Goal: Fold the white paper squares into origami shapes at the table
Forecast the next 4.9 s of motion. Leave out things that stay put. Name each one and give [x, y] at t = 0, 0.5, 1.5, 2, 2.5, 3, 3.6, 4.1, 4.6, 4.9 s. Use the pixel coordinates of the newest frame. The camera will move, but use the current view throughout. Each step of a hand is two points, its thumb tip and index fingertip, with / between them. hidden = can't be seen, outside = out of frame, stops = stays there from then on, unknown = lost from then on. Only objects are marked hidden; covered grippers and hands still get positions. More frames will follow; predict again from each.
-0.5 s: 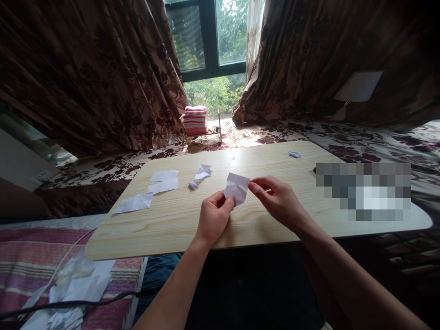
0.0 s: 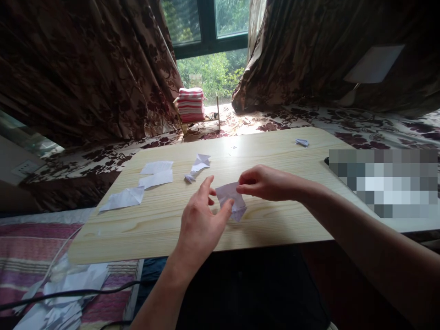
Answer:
partly folded white paper square: [232, 200] [227, 202] [223, 198] [224, 198] [228, 198] stops
left hand: [229, 200]/[212, 175] [222, 187]/[227, 189] [214, 194]/[218, 178] [223, 213]/[230, 210] [232, 220]/[236, 207] [234, 215]/[237, 203] [238, 218]/[239, 202] stops
right hand: [238, 190]/[243, 198] [243, 207]/[237, 211] [244, 209]/[226, 202] [248, 193]/[235, 188] [233, 184]/[242, 197] [233, 187]/[244, 198] stops

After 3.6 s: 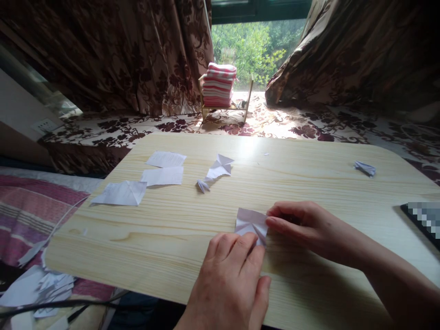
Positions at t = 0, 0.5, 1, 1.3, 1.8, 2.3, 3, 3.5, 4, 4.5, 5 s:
partly folded white paper square: [252, 227] [251, 228] [251, 226] [251, 225] [251, 226] [251, 225] [251, 225] [251, 225] [251, 225] [250, 225] [252, 212]
left hand: [264, 274]/[268, 247] [265, 277]/[270, 249] [260, 267]/[264, 243] [263, 268]/[264, 244] [264, 268]/[263, 244] [266, 265]/[263, 236] [260, 264]/[266, 234] [261, 264]/[265, 235] [265, 265]/[265, 236] [265, 265]/[258, 241] [240, 226]/[229, 191]
right hand: [264, 220]/[271, 236] [264, 225]/[270, 236] [263, 221]/[270, 235] [263, 221]/[271, 237] [263, 222]/[270, 239] [262, 223]/[269, 239] [262, 222]/[266, 238] [262, 222]/[267, 239] [261, 222]/[266, 238] [260, 223]/[271, 238] [275, 210]/[268, 215]

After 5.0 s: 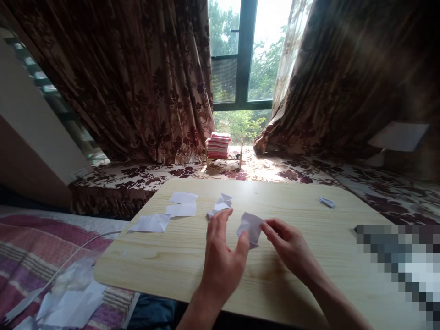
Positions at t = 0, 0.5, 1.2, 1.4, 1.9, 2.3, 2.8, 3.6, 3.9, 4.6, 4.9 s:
partly folded white paper square: [250, 229] [249, 227] [257, 225] [256, 225] [251, 219] [252, 222] [254, 220] [259, 225] stops
left hand: [241, 233]/[234, 213] [250, 232]/[253, 233] [257, 237]/[258, 229] [259, 238]/[258, 242] [254, 233]/[254, 237] [245, 216]/[247, 215] [258, 231]/[257, 231] [261, 235]/[260, 237] stops
right hand: [261, 225]/[261, 232] [262, 225]/[260, 230] [270, 223]/[267, 229] [271, 224]/[268, 230] [264, 229]/[262, 230] [259, 228]/[257, 230] [262, 230]/[262, 234] [269, 226]/[269, 231] stops

